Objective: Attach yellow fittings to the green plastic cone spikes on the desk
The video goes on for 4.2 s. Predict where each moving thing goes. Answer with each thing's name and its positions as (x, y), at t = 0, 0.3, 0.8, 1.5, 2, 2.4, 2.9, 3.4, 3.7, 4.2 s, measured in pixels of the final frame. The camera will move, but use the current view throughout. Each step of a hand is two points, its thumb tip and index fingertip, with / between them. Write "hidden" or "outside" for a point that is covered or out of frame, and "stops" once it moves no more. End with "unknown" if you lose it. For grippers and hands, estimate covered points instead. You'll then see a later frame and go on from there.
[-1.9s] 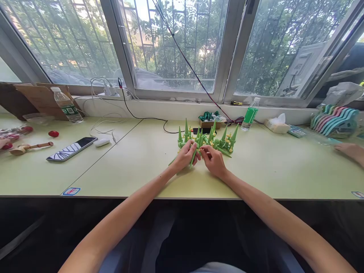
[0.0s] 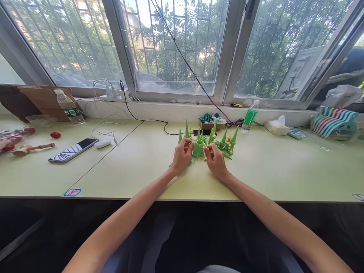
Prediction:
left hand: (195, 143)/(193, 145) (195, 144)/(189, 153) (193, 145)/(195, 143) (194, 141)/(196, 148) (198, 146)/(199, 145) (199, 150)/(200, 143) (195, 144)/(196, 148) (194, 141)/(193, 150) (195, 142)/(194, 149) (199, 145)/(196, 148)

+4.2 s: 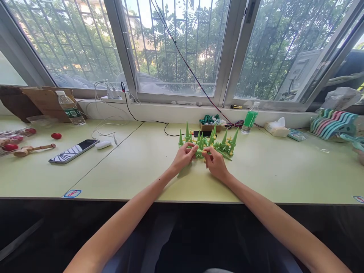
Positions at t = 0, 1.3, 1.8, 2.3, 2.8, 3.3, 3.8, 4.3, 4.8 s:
left hand: (199, 146)/(196, 150) (199, 146)/(197, 147) (196, 143)/(198, 161) (201, 150)/(197, 157) (201, 156)/(201, 152) (201, 156)/(204, 151) (197, 146)/(197, 160) (202, 151)/(197, 161) (203, 156)/(197, 158)

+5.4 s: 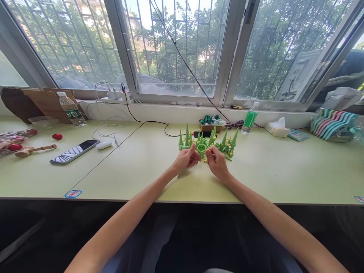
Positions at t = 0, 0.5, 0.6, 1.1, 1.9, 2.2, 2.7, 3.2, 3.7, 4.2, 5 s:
green plastic cone spike: (201, 150) (200, 153) (201, 153) (201, 150) (201, 151) (202, 153) (203, 155) (203, 159) (202, 153) stops
left hand: (196, 144)/(200, 162) (199, 148)/(199, 161) (200, 149)/(198, 161) (204, 158)/(199, 159) (202, 155)/(201, 148) (199, 149)/(198, 162) (200, 151)/(198, 164) (203, 158)/(199, 158) (201, 157)/(202, 149) (197, 151)/(197, 152) (201, 151)/(195, 161)

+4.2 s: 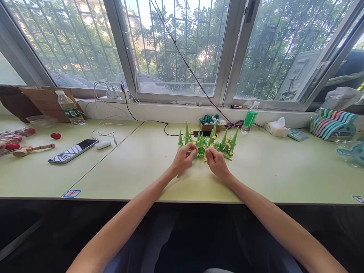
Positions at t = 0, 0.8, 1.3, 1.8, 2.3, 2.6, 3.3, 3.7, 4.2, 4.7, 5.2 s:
green plastic cone spike: (201, 152) (200, 154) (201, 153) (201, 152) (201, 154) (201, 155) (202, 156) (201, 155) (202, 158) (203, 161) (203, 161)
left hand: (197, 151)/(197, 152) (201, 151)/(194, 161) (202, 158)/(203, 154) (201, 155)/(198, 149) (200, 148)/(199, 159) (201, 152)/(198, 162) (202, 157)/(200, 157) (201, 157)/(203, 156) (203, 158)/(199, 161) (204, 156)/(203, 160) (205, 157)/(203, 159)

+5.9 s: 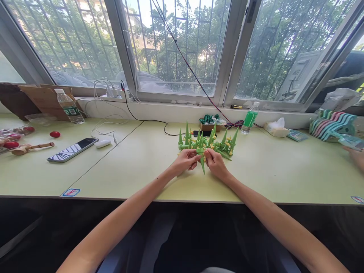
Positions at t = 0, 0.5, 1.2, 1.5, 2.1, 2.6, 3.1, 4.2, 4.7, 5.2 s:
green plastic cone spike: (202, 161) (202, 159) (198, 162) (198, 164) (196, 165) stops
left hand: (204, 156)/(202, 159) (203, 154)/(202, 149) (201, 158)/(201, 152) (200, 160)/(200, 155) (185, 148)/(187, 148) (178, 154)/(180, 155) (186, 146)/(186, 146) (201, 157)/(199, 157) (199, 157)/(196, 158) (198, 157)/(194, 159)
right hand: (205, 151)/(208, 160) (204, 150)/(208, 159) (206, 151)/(206, 155) (206, 152)/(205, 155) (206, 150)/(210, 156) (202, 153)/(209, 162) (200, 157)/(204, 164) (201, 155)/(200, 158) (203, 153)/(205, 154) (202, 154)/(204, 154)

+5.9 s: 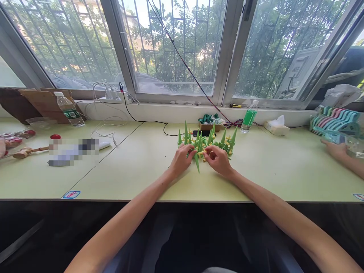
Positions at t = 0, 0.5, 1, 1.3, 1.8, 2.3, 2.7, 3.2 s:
left hand: (196, 151)/(195, 152) (195, 150)/(195, 152) (195, 150)/(194, 152) (195, 150)/(194, 152) (195, 151)/(195, 151) (196, 151)/(196, 151) (199, 156)/(200, 150) (199, 159)/(201, 150)

